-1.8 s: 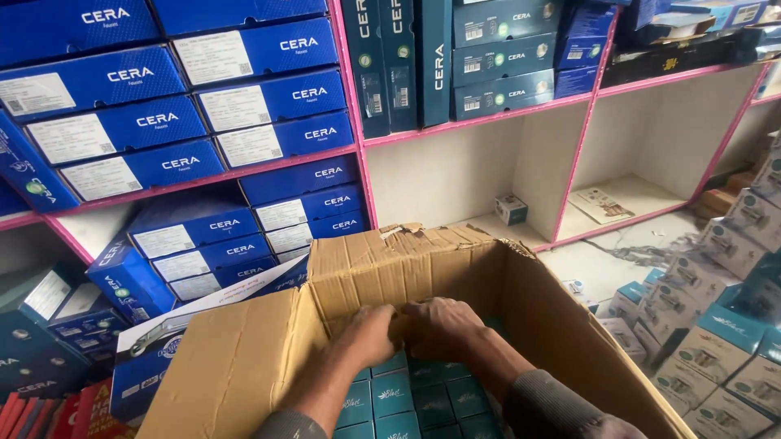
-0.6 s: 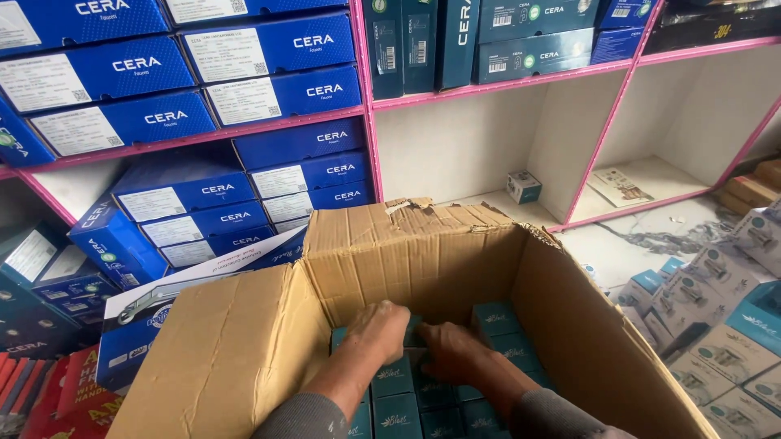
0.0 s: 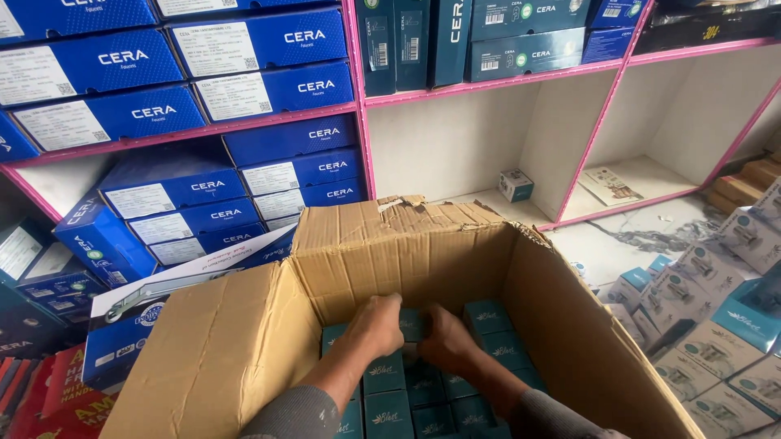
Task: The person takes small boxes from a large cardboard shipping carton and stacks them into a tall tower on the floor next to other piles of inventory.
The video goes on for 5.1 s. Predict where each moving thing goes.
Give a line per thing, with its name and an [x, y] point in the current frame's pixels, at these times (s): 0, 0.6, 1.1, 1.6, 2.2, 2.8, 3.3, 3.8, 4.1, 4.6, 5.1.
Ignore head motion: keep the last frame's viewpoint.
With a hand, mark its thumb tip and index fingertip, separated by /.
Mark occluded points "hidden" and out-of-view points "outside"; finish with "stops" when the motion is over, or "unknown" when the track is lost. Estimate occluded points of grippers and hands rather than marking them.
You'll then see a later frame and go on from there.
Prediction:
small teal and white box: [410, 326] [424, 337] [434, 323] [469, 279] [649, 202] outside outside [765, 282] [766, 284] [778, 285] [752, 303]
left hand: [389, 336]/[396, 319] [398, 356]/[414, 321] [419, 340]/[419, 311] [469, 307]/[461, 257] [645, 237]/[668, 162] outside [771, 294]/outside [755, 294]/[757, 258] [769, 293]/[765, 258] outside/[776, 254] outside/[766, 245]
right hand: [422, 348]/[418, 322] [420, 367]/[430, 329] [442, 349]/[446, 309] [476, 308]/[486, 249] [656, 244]/[684, 166] outside outside [779, 311]/outside [777, 314]/outside outside outside

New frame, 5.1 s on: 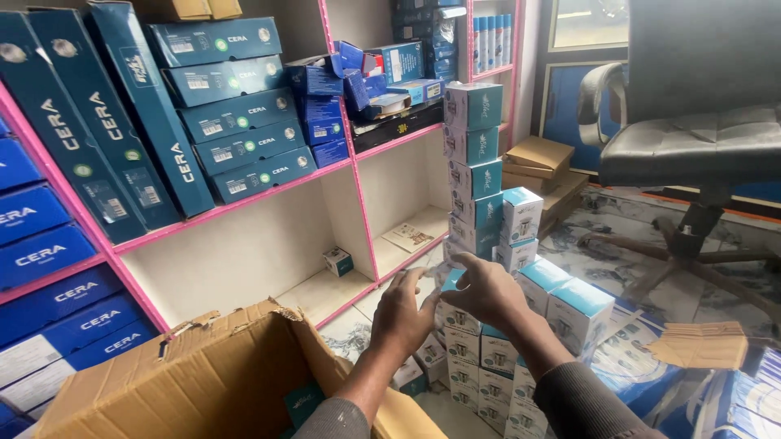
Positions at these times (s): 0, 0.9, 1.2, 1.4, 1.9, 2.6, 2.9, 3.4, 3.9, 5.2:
left hand: [438, 295]/[427, 271] [241, 368]/[233, 333] [204, 417]/[201, 377] [191, 438]/[186, 399] outside outside outside outside outside outside
right hand: [446, 297]/[453, 256] [261, 347]/[263, 309] [243, 402]/[235, 348] [216, 425]/[211, 371] outside outside outside outside outside outside

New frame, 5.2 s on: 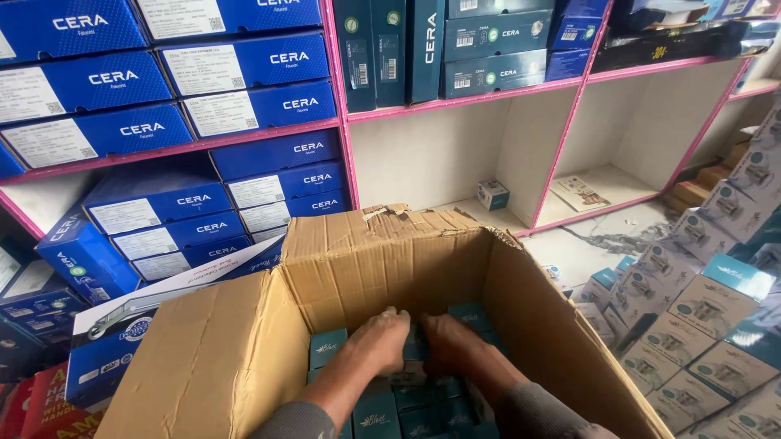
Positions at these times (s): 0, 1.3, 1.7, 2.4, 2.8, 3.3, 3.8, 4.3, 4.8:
small teal and white box: [415, 348] [655, 198] outside outside outside outside outside outside outside
left hand: [405, 365]/[403, 331] [619, 233]/[649, 161] [728, 235]/[773, 170] outside outside [768, 316]/outside [771, 311]/outside outside [776, 303]/outside
right hand: [427, 371]/[422, 333] [650, 239]/[656, 168] outside outside outside outside outside outside outside

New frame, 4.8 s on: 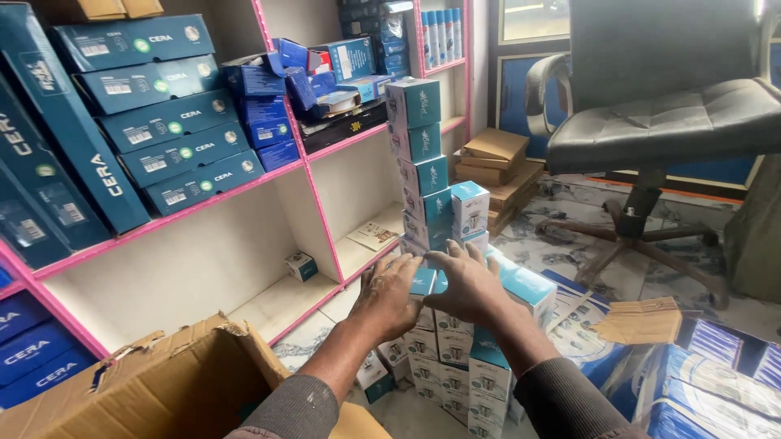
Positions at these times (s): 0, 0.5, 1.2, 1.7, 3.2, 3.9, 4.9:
left hand: [419, 300]/[420, 258] [315, 326]/[315, 277] outside/[186, 391] outside outside outside outside
right hand: [428, 302]/[424, 256] [325, 330]/[317, 275] outside/[163, 416] outside outside outside outside/[183, 436]

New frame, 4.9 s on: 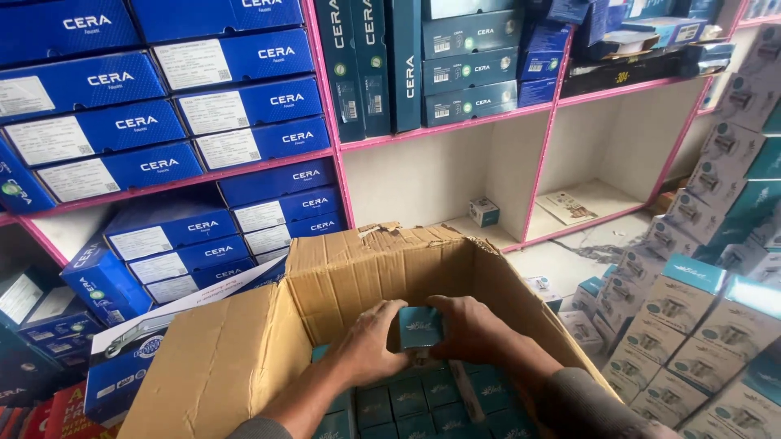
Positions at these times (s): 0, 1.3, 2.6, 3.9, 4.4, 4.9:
small teal and white box: [420, 332] outside outside outside stops
left hand: [426, 355]/[411, 307] outside outside [729, 308]/[740, 254] [588, 286]/[589, 233] [482, 311]/[474, 252]
right hand: [431, 356]/[426, 308] outside outside [726, 307]/[736, 257] [614, 288]/[607, 231] [510, 317]/[496, 273]

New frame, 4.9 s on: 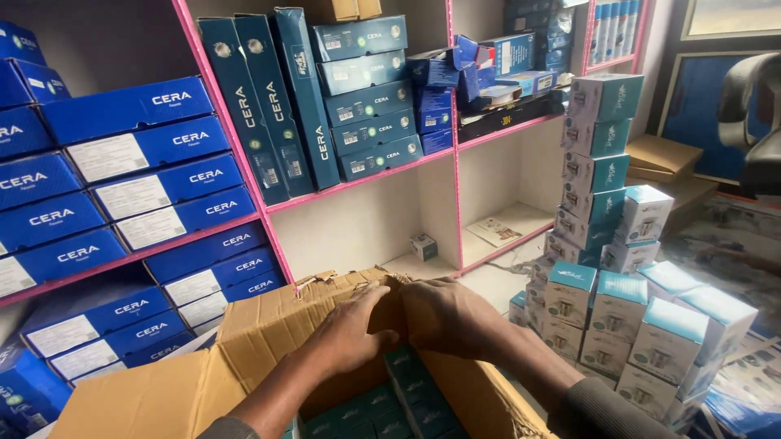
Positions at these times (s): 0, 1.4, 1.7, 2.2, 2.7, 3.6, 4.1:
left hand: [395, 338]/[386, 285] [397, 405]/[391, 361] [394, 409]/[390, 369] [395, 411]/[392, 370] [391, 419]/[383, 364] [373, 415]/[396, 374] [380, 421]/[391, 374]
right hand: [418, 338]/[402, 301] [407, 390]/[401, 367] [410, 398]/[409, 374] [411, 409]/[403, 384] [406, 421]/[398, 393] [405, 433]/[371, 400] [399, 396]/[402, 382]

